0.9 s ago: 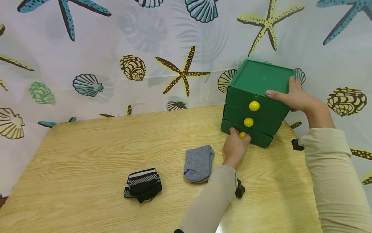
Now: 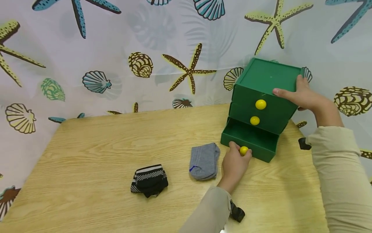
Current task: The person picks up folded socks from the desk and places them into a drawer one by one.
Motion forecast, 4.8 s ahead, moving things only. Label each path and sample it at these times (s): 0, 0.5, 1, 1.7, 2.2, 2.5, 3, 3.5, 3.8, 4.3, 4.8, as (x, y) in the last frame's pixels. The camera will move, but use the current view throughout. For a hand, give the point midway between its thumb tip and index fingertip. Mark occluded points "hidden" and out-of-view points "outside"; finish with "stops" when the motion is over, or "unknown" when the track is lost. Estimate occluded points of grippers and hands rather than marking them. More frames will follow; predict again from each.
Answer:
green drawer with yellow knob: (250, 141) (249, 145) (248, 148) stops
folded gray socks: (205, 161) (205, 161) (205, 161) (205, 161) (199, 168) (198, 167) (198, 149) (210, 137) (231, 140) (254, 144) (261, 147)
left hand: (230, 145) (229, 151) (227, 158) (209, 154) (185, 158) (184, 154) (186, 141) (197, 129) (215, 128) (237, 132) (242, 139)

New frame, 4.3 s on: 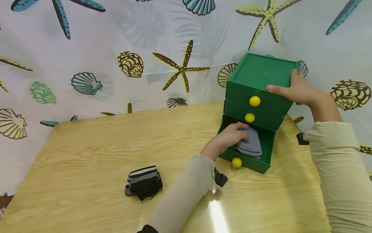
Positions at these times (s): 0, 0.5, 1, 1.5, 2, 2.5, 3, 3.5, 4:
folded gray socks: (249, 142) (256, 145) stops
folded black striped socks: (144, 182) (144, 182) (144, 182) (144, 182) (144, 182) (144, 182) (147, 183) (150, 179) (160, 169)
left hand: (232, 131) (238, 137) (238, 135) (226, 138) (175, 148) (136, 167) (140, 174) (144, 170) (152, 160)

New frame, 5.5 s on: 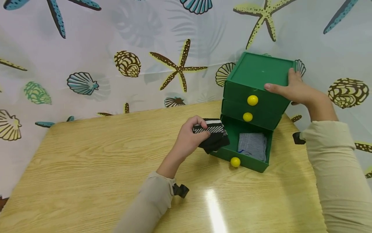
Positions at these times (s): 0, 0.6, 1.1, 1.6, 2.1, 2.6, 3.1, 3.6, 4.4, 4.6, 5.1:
folded black striped socks: (211, 135) (234, 136) (234, 141) (232, 141) (236, 144) hidden hidden hidden hidden hidden hidden
left hand: (196, 129) (216, 128) (218, 131) (218, 132) (226, 135) (228, 139) (225, 139) stops

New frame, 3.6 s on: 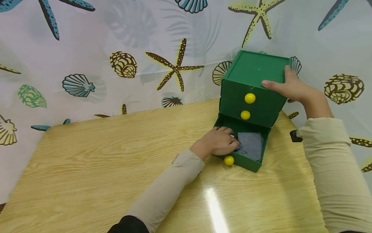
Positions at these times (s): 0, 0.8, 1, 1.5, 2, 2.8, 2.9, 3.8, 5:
green drawer with yellow knob: (238, 146) (238, 146) (238, 146) (238, 146) (238, 146) (238, 146) (238, 146) (240, 140) (243, 131)
left hand: (223, 139) (223, 140) (223, 140) (223, 140) (219, 143) (200, 154) (203, 157) (222, 149) (226, 132)

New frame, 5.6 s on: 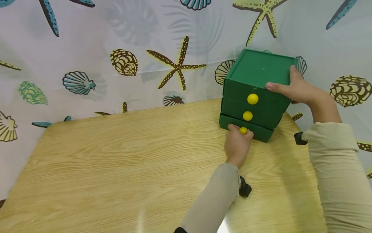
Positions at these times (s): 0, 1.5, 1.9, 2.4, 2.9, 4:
left hand: (228, 129) (227, 126) (224, 126) (225, 126) (224, 124) (230, 111)

